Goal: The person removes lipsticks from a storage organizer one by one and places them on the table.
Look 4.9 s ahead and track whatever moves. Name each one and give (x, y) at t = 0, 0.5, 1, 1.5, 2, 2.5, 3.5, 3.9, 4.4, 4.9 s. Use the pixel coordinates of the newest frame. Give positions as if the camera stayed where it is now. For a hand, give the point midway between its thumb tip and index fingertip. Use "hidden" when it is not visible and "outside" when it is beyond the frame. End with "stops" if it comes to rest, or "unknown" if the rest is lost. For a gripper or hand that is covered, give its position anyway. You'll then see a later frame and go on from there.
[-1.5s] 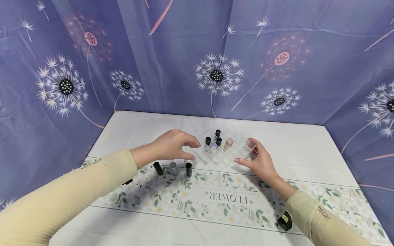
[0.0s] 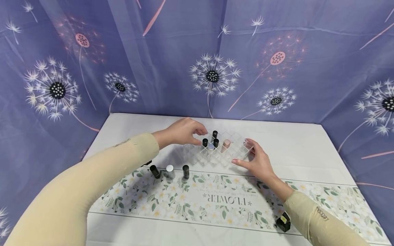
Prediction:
black lipstick: (205, 144) (205, 144) (205, 144) (205, 144) (205, 144) (204, 140) (201, 146) (200, 157) (198, 166) (197, 170)
left hand: (206, 139) (208, 140) (209, 141) (209, 143) (209, 141) (208, 136) (205, 142) (204, 153) (202, 163) (202, 168)

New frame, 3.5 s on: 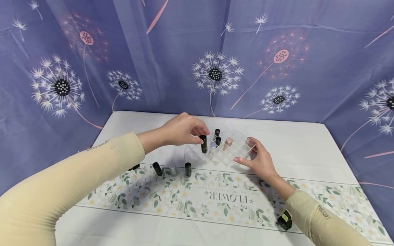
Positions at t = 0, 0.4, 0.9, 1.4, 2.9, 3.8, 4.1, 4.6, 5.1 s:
black lipstick: (204, 144) (203, 155) (201, 164) (200, 168) stops
left hand: (208, 140) (206, 151) (205, 161) (205, 166) (204, 168) (209, 152) (212, 144) (217, 133) (220, 128)

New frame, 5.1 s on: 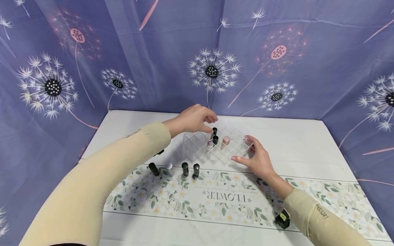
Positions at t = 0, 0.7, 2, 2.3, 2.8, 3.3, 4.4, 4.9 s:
black lipstick: (215, 132) (215, 132) (215, 132) (215, 131) (216, 129) (215, 124) (215, 137) (214, 151)
left hand: (217, 127) (217, 127) (218, 131) (219, 129) (219, 125) (219, 119) (220, 132) (218, 146)

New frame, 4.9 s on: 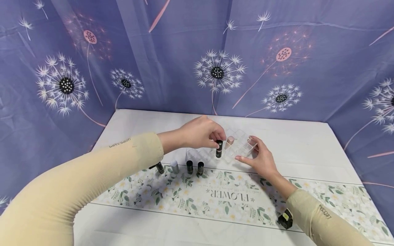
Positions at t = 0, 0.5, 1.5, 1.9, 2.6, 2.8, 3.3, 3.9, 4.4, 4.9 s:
black lipstick: (219, 149) (216, 161) (214, 168) stops
left hand: (223, 145) (221, 159) (219, 166) (219, 167) (220, 165) (219, 159) (214, 140) (200, 128) (194, 128) (192, 132)

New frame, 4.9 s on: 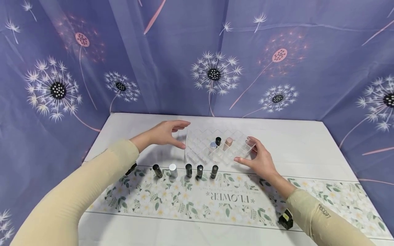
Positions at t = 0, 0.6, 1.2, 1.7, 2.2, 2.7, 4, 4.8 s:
left hand: (190, 134) (192, 139) (191, 141) stops

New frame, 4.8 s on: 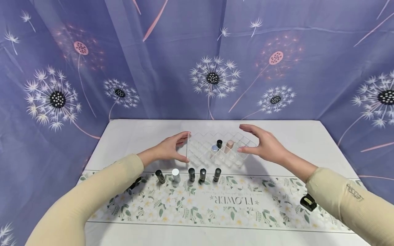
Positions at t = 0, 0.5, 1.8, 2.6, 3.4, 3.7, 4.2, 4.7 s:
right hand: (241, 138) (223, 138) (212, 151) (212, 149) (213, 149) (214, 149) (214, 148) (216, 142)

